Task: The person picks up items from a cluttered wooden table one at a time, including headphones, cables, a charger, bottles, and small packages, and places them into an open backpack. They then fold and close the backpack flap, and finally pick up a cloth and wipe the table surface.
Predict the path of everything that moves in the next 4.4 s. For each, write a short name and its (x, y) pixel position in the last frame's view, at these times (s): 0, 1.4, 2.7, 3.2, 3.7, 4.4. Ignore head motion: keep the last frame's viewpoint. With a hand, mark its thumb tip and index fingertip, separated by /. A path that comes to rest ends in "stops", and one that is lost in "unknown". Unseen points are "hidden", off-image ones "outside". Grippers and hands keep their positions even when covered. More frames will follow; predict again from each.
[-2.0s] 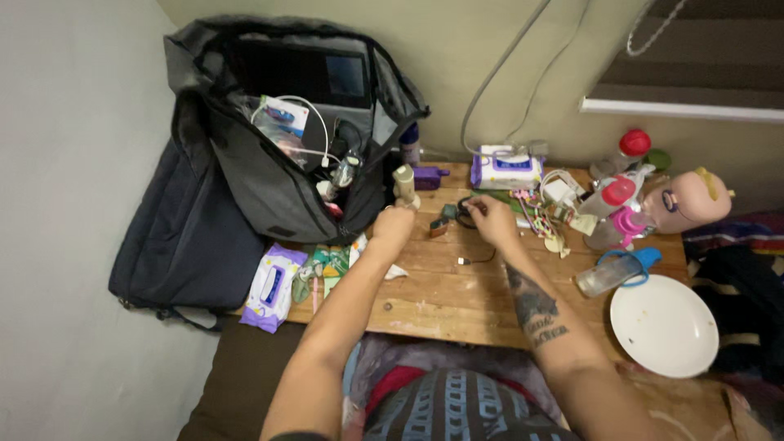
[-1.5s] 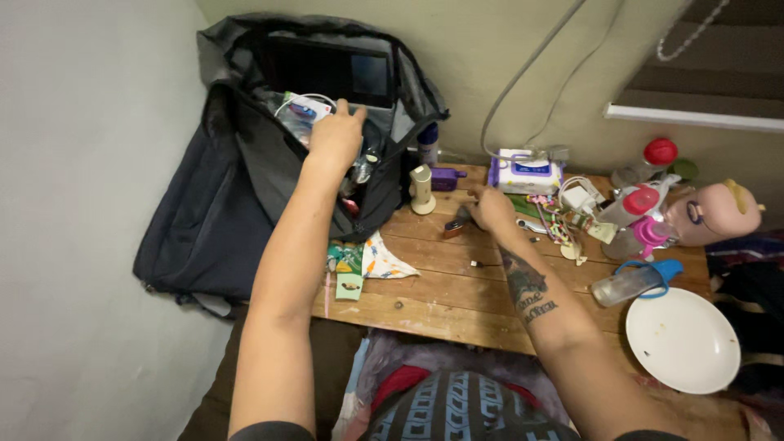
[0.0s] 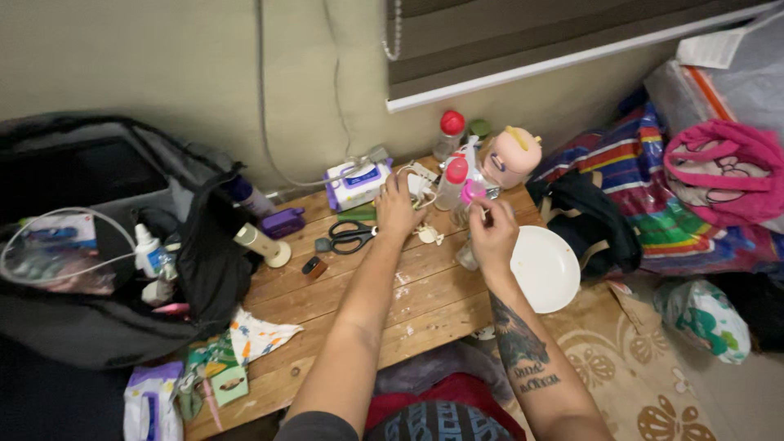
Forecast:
bunch of small sachets and bands: (468, 249) (448, 235) (469, 247) (370, 239) (82, 225) (65, 261)
long gray cable: (262, 92) (262, 92) (262, 92) (262, 92) (262, 92) (279, 64)
left hand: (426, 209)/(401, 170) (416, 236)/(416, 211) (437, 216)/(439, 206) (366, 240)/(362, 229) (92, 233)/(83, 215) (272, 190)/(248, 163)
right hand: (475, 208)/(478, 202) (461, 224)/(463, 219) (481, 228)/(483, 223) (380, 217)/(379, 212) (265, 214)/(268, 198) (298, 202)/(300, 189)

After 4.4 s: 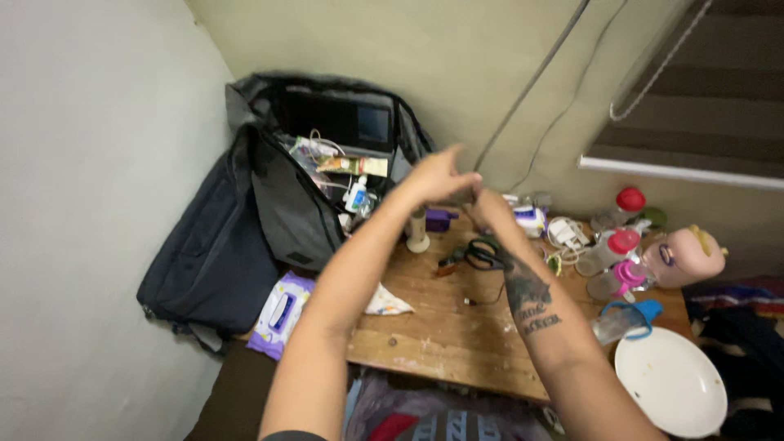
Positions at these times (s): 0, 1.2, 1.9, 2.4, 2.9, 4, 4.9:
gray roll-top backpack: (321, 172) (321, 172) (321, 172) (321, 172) (321, 172) (321, 172) (318, 153)
long gray cable: (529, 86) (438, 19) (489, 45) stops
white cloth with orange print: (388, 301) (388, 301) (388, 301) (388, 301) (393, 289) (352, 303) (349, 310)
left hand: (476, 175)/(464, 148) (382, 64)/(375, 63) (447, 216)/(445, 205) (444, 261)/(441, 251) (389, 273)/(380, 258) (327, 282)/(319, 272) (345, 248)/(339, 251)
right hand: (466, 198)/(471, 189) (414, 117)/(417, 97) (484, 250)/(488, 240) (513, 269)/(504, 255) (425, 277)/(423, 270) (351, 273)/(358, 266) (342, 242)/(351, 240)

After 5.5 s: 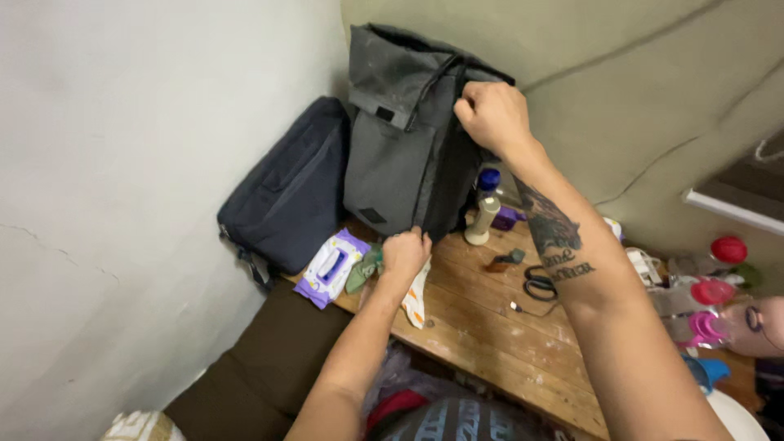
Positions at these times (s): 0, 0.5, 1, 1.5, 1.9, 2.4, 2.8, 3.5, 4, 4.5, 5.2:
gray roll-top backpack: (414, 135) (410, 135) (412, 150) (408, 141) (395, 171) (407, 157) (407, 158) (404, 155) (414, 147) stops
left hand: (429, 235)/(417, 240) (453, 130)/(435, 115) (454, 136)/(436, 120) (444, 147)/(434, 146) (419, 194)/(407, 199) (380, 166)/(373, 165) (340, 86)/(346, 87) (332, 2)/(336, 3) outside (418, 13)/outside (385, 20)/(385, 15)
right hand: (462, 107)/(470, 110) (468, 113)/(467, 119) (456, 121)/(463, 119) (481, 65)/(488, 60) (498, 75)/(501, 93) (479, 64)/(480, 57) (464, 40)/(460, 23) (418, 12)/(435, 8) outside outside (423, 6)/outside

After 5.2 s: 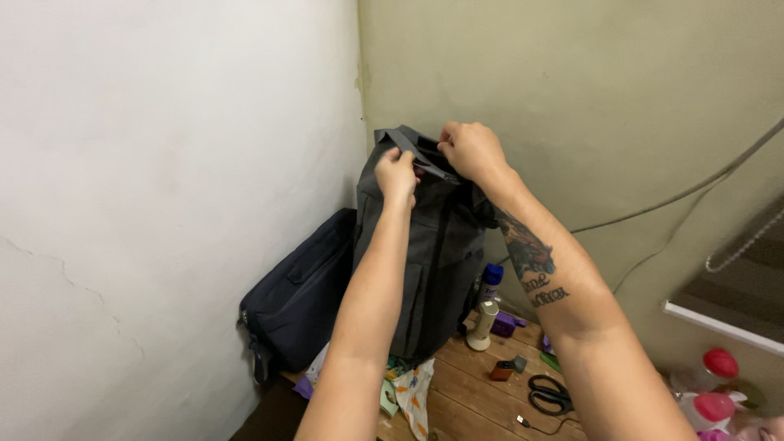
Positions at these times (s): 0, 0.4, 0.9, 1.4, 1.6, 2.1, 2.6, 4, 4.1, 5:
gray roll-top backpack: (426, 251) (432, 247) (430, 248) (418, 245) (420, 247) (420, 249) (411, 250) (414, 238) (414, 238) (418, 255)
left hand: (411, 152)/(410, 148) (427, 131)/(418, 128) (396, 145)/(399, 124) (371, 132)/(378, 129) (371, 128)/(375, 136) (368, 122)/(366, 142) (366, 105)/(367, 93) (450, 208)/(443, 199) (451, 208)/(446, 197) (424, 161)/(452, 145)
right hand: (441, 146)/(445, 141) (441, 144)/(444, 145) (471, 162)/(459, 144) (481, 150)/(474, 134) (482, 149)/(477, 132) (475, 156)/(467, 136) (487, 176)/(485, 158) (490, 158)/(491, 159) (503, 137)/(500, 133) (469, 178)/(472, 168)

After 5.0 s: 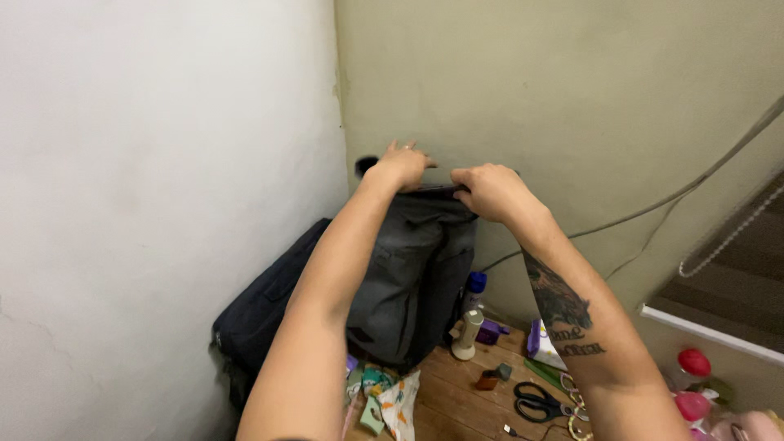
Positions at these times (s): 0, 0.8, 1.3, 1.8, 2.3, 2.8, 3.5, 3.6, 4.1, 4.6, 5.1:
gray roll-top backpack: (407, 276) (416, 268) (412, 259) (411, 262) (412, 259) (423, 262) (410, 268) (411, 270) (409, 271) (406, 269) (409, 261)
left hand: (410, 178)/(439, 162) (437, 217)/(442, 208) (423, 162)/(426, 158) (426, 160)/(428, 156) (404, 165)/(412, 158) (402, 151)/(405, 144) (372, 191)/(368, 148) (393, 193)/(402, 147) (380, 168)/(385, 160) (380, 178)/(380, 177) (356, 203)/(349, 187)
right hand: (458, 198)/(460, 188) (448, 222)/(446, 214) (445, 182)/(447, 178) (430, 167)/(439, 162) (449, 168)/(453, 148) (478, 170)/(476, 156) (461, 212)/(456, 198) (457, 209)/(457, 198) (475, 188)/(453, 170) (476, 227)/(464, 218) (474, 224)/(476, 200)

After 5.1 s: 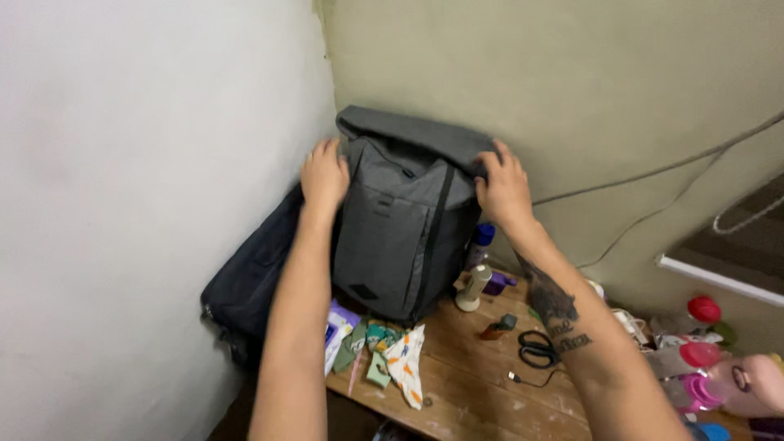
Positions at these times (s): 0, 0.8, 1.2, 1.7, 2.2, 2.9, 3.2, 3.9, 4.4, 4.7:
gray roll-top backpack: (402, 218) (391, 201) stops
black-handled scissors: (539, 350) (539, 350) (539, 350) (539, 350) (568, 379) (558, 369) (513, 335) (593, 426) outside (598, 433)
thin black USB cable: (538, 385) (538, 385) (538, 385) (538, 385) (538, 385) (538, 385) (538, 385) (552, 391) (652, 337) (611, 353)
left hand: (344, 157)/(335, 139) (415, 275)/(361, 286) (431, 307)/(385, 282) (567, 419)/(574, 380) (556, 392)/(566, 369) (547, 381)/(553, 359) (552, 353)/(545, 352) (548, 395)/(547, 388) (638, 350)/(630, 341) (619, 357)/(616, 342)
right hand: (475, 181)/(479, 155) (430, 210)/(471, 176) (493, 274)/(515, 250) (595, 404)/(606, 392) (596, 427)/(598, 407) (600, 407)/(606, 410) (600, 397)/(605, 393) (585, 407)/(586, 405) (602, 426)/(603, 424) (592, 418)/(592, 416)

